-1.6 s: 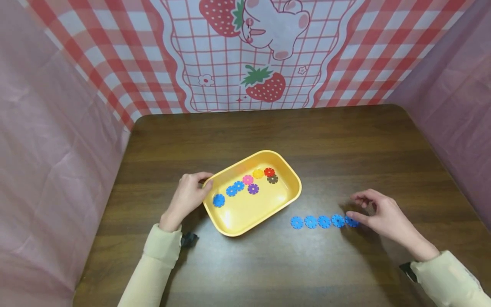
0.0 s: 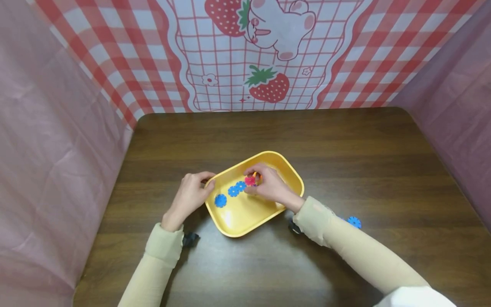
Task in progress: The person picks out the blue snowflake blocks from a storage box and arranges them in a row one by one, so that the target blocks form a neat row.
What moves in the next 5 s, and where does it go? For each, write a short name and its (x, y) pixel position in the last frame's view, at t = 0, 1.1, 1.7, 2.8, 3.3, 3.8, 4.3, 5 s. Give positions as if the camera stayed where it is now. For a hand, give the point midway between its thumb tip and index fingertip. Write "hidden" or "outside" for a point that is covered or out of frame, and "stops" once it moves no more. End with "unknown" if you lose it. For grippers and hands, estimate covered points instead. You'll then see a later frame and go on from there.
blue snowflake block: (233, 191) (233, 195) (236, 197) (304, 185) (345, 197) (363, 211) (369, 220) (369, 222)
right hand: (249, 183) (237, 195) (242, 199) (307, 186) (347, 198) (367, 212) (371, 221) (371, 222)

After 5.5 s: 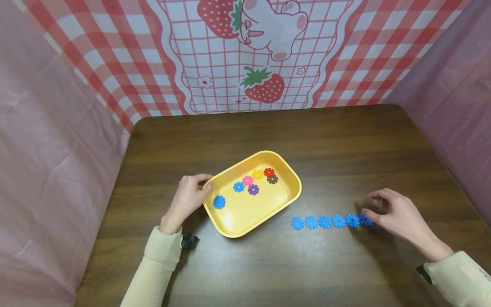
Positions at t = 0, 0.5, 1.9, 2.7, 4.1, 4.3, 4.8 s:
blue snowflake block: (239, 187) (239, 187) (239, 187) (238, 191) (283, 173) (301, 173) (345, 182)
right hand: (367, 204) (315, 175) (244, 188) (243, 191) (288, 176) (304, 175) (347, 185)

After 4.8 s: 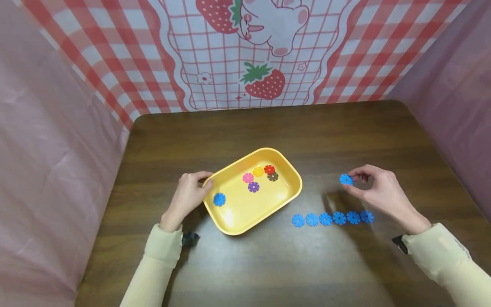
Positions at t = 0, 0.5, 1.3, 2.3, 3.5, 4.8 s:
blue snowflake block: (346, 180) (374, 202) (380, 214) stops
right hand: (348, 183) (376, 204) (384, 216) (384, 216) (323, 170) (236, 191)

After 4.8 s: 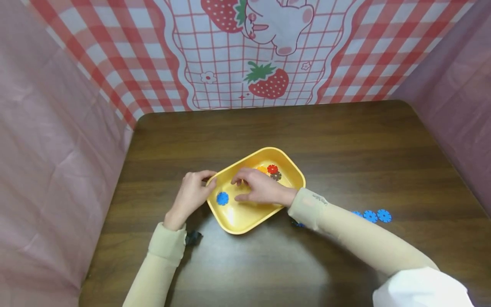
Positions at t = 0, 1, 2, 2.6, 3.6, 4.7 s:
blue snowflake block: (222, 199) (222, 198) (223, 199) (243, 185) (340, 175) (399, 206)
right hand: (239, 190) (227, 199) (226, 199) (248, 187) (343, 177) (400, 206)

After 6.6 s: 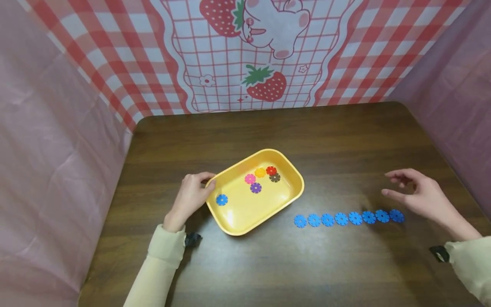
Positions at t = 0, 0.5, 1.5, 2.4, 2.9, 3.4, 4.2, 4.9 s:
blue snowflake block: (222, 200) (222, 200) (222, 200) (222, 201) (223, 202) (231, 194) (284, 170) (351, 171)
right hand: (387, 183) (318, 159) (236, 186) (225, 202) (227, 203) (235, 194) (286, 173) (352, 173)

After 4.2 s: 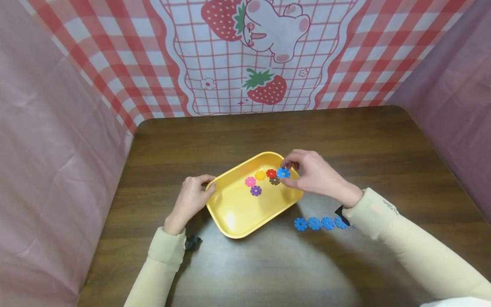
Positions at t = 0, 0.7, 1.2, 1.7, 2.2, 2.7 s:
blue snowflake block: (284, 173) (351, 174) (391, 186) (410, 208) (410, 217) (411, 218)
right hand: (286, 176) (352, 176) (391, 187) (411, 207) (411, 214) (412, 214)

